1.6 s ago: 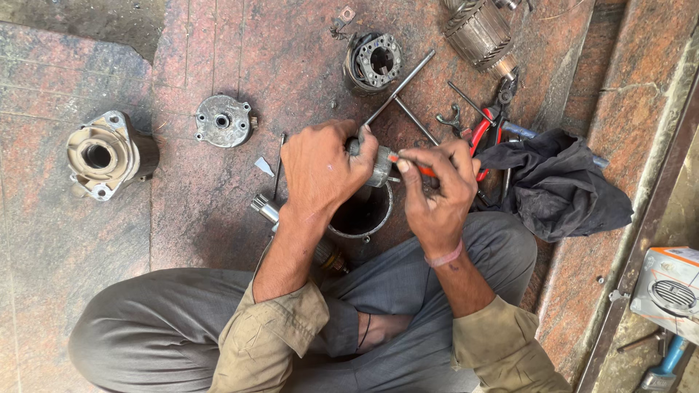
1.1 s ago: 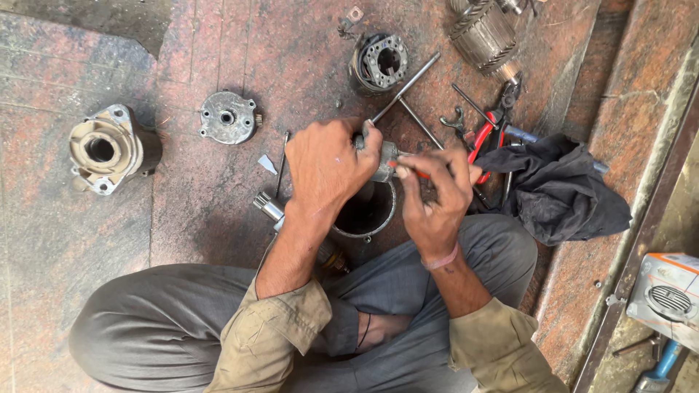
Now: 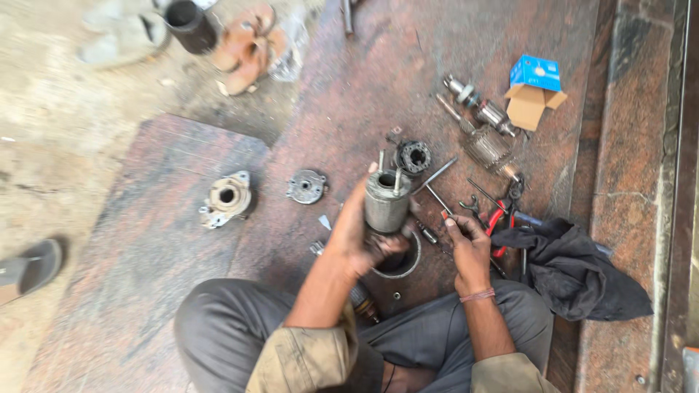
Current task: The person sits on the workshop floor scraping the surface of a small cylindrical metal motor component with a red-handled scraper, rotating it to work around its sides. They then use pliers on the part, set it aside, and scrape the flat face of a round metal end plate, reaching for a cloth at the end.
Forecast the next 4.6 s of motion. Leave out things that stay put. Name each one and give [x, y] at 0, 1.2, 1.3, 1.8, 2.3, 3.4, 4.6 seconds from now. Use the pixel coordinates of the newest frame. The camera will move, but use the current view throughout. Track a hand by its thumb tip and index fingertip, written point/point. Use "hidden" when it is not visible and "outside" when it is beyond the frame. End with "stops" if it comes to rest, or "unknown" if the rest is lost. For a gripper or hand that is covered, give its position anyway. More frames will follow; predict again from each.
small metal cylinder with two studs (solenoid): [387, 201] [387, 302] [388, 307] [381, 312] [380, 299] [376, 271] [391, 295]
thin red scraper blade: [447, 218] [406, 294] [398, 283] [403, 311] [405, 297] [419, 290] [430, 313]
left hand: [368, 169]/[400, 192] [392, 268]/[401, 275] [394, 270]/[402, 275] [395, 278]/[402, 290] [383, 266]/[397, 279] [366, 242]/[380, 248] [403, 328]/[410, 292]
right hand: [447, 217]/[446, 212] [409, 290]/[399, 285] [409, 290]/[398, 286] [410, 308]/[396, 303] [413, 301]/[404, 294] [403, 292]/[403, 284] [417, 313]/[418, 303]

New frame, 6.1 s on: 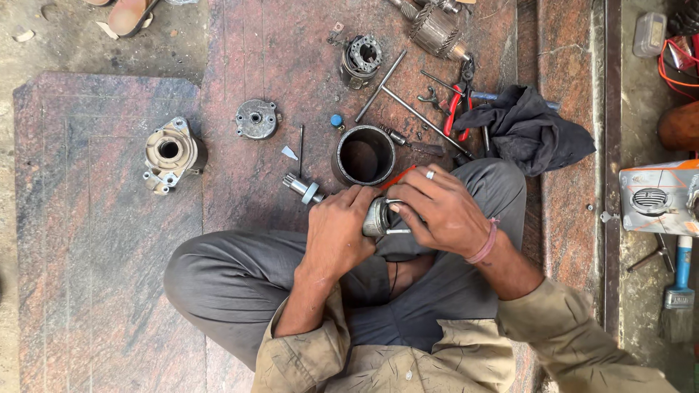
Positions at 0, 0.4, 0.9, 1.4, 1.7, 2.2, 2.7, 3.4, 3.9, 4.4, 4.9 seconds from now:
small metal cylinder with two studs (solenoid): [374, 217] [373, 218] [370, 220] [361, 209] [359, 205] [361, 213] [370, 225] [379, 222] [381, 211] [382, 219] [382, 228]
red-handled pliers: [461, 95] [461, 95] [461, 95] [460, 90] [466, 98] [531, 134] [457, 223] [467, 213] stops
left hand: [367, 229]/[375, 193] [355, 235]/[366, 200] [355, 223]/[366, 199] [351, 221]/[365, 184] [354, 212]/[351, 183] [386, 238]/[376, 200] [388, 256]/[391, 219] [401, 248]/[392, 214] [406, 222]/[383, 195] [403, 250]/[399, 215] [393, 266]/[405, 231]
right hand: [398, 209]/[394, 197] [385, 199]/[394, 213] [387, 201]/[394, 212] [424, 119]/[465, 92] [436, 108]/[440, 116] [530, 184]/[505, 152] [510, 242]/[469, 210] [516, 240]/[494, 204] [508, 225]/[494, 199] [508, 219]/[479, 200] [521, 215]/[484, 194]

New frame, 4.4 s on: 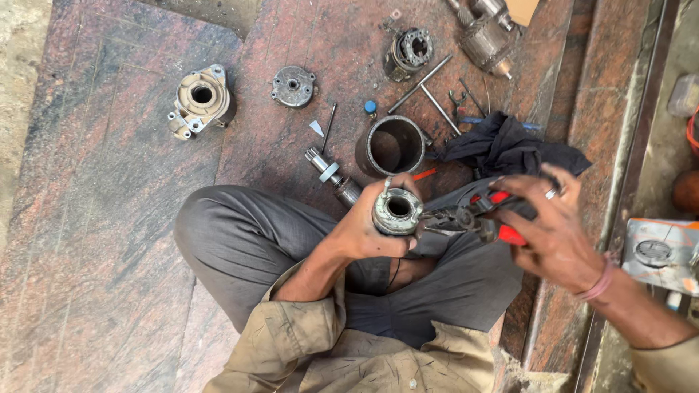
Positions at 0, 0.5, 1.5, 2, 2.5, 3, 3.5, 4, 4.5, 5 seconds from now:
small metal cylinder with two studs (solenoid): [396, 212] [396, 220] [412, 229] [410, 227] [409, 220] [392, 191] [394, 193] [396, 205] [401, 216] [403, 222]
red-handled pliers: [481, 217] [484, 218] [509, 217] [501, 216] [490, 215] [465, 207] [464, 249] [466, 244] [476, 233] [472, 229]
left hand: [412, 246]/[414, 212] [400, 258]/[418, 227] [431, 251]/[419, 203] [430, 248]/[416, 202] [425, 234]/[410, 197] [413, 211]/[399, 179] [411, 215]/[383, 173] [410, 223]/[404, 196] [409, 248]/[414, 207] [409, 259]/[420, 218]
right hand: [515, 240]/[492, 215] [529, 239]/[499, 210] [553, 239]/[518, 174] [532, 230]/[524, 181] [517, 226]/[514, 186] [498, 239]/[468, 192] [469, 294]/[462, 226] [488, 276]/[471, 217] [515, 253]/[465, 205] [503, 236]/[467, 192]

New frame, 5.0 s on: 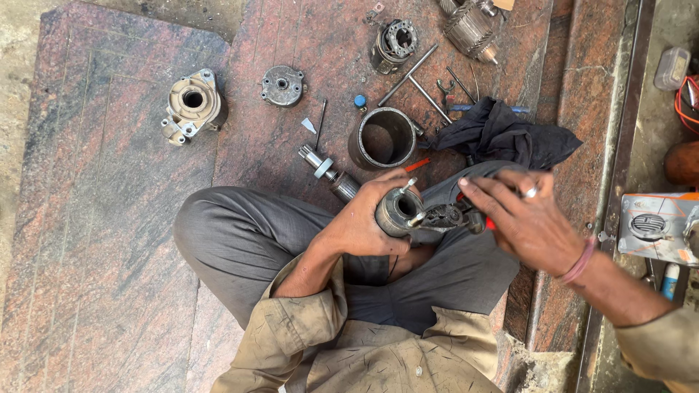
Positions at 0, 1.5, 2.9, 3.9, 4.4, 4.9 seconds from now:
small metal cylinder with two studs (solenoid): [399, 212] [370, 178] [380, 188] [406, 228] [389, 202] [392, 208]
red-handled pliers: [467, 215] [426, 225] [417, 233] [451, 296] [461, 285] [455, 294]
left hand: [407, 248]/[415, 207] [375, 184]/[363, 154] [380, 202]/[373, 166] [412, 248]/[410, 204] [394, 208]/[388, 182] [402, 226]/[392, 191]
right hand: [499, 220]/[460, 179] [422, 271]/[418, 207] [413, 270]/[421, 205] [425, 239]/[434, 239] [449, 296]/[462, 237] [467, 303]/[441, 300]

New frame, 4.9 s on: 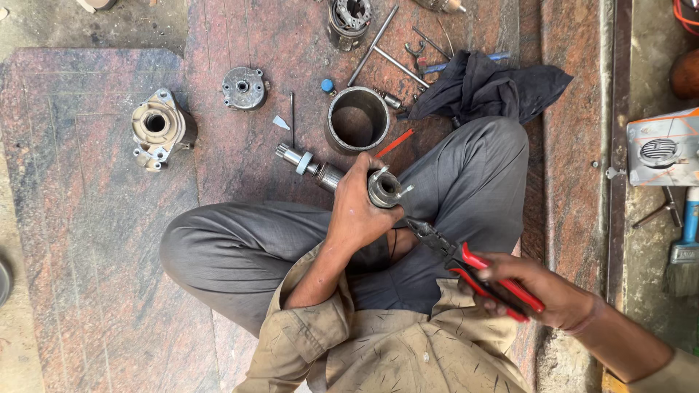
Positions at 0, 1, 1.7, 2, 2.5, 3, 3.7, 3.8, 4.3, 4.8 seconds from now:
small metal cylinder with two studs (solenoid): [383, 189] [382, 191] [378, 188] [366, 182] [346, 176] [367, 194] [367, 193] [366, 193] [296, 159] [222, 163]
red-handled pliers: [464, 262] [458, 226] [454, 205] [435, 212] [441, 213] [434, 191] [429, 202] [427, 204] [450, 173] [515, 197]
left hand: [398, 205]/[379, 171] [404, 218]/[394, 185] [400, 211]/[385, 175] [383, 186]/[358, 163] [371, 193]/[363, 160] [383, 230]/[388, 193] [384, 226]/[386, 197] [380, 224]/[382, 192] [317, 174]/[280, 135] [242, 173]/[200, 150]
right hand: [478, 269]/[453, 270] [493, 266]/[447, 205] [494, 230]/[442, 185] [471, 246]/[431, 185] [472, 253]/[427, 191] [499, 218]/[419, 198] [479, 230]/[412, 198] [474, 228]/[410, 197] [465, 209]/[419, 147] [506, 221]/[514, 179]

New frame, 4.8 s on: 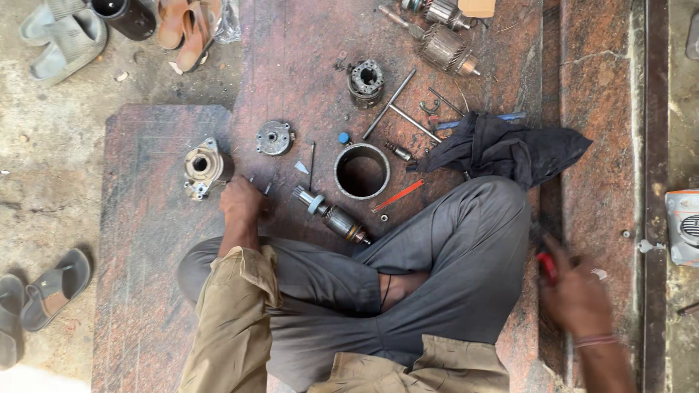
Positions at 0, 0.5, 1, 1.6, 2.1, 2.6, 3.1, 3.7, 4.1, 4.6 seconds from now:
small metal cylinder with two studs (solenoid): [252, 196] [252, 196] [232, 190] stops
red-handled pliers: [544, 257] [528, 292] hidden hidden hidden hidden hidden hidden hidden hidden
round metal end plate: [273, 138] [273, 138] [276, 137] [356, 158] [370, 172] [370, 174] [356, 153] [361, 150] stops
left hand: [273, 205]/[242, 183] [279, 189]/[236, 160] [306, 148]/[262, 104] [379, 183]/[355, 128] [376, 200]/[374, 143] [382, 200]/[385, 142] [384, 172]/[365, 115] [385, 170]/[373, 109] stops
right hand: [538, 281]/[549, 236] [489, 196]/[485, 177] [405, 189]/[409, 190] [412, 193]/[411, 184] [408, 189]/[409, 182] [407, 192]/[410, 186] [410, 194]/[408, 188] [409, 187]/[408, 178] [413, 187]/[415, 178] [412, 190]/[414, 181]

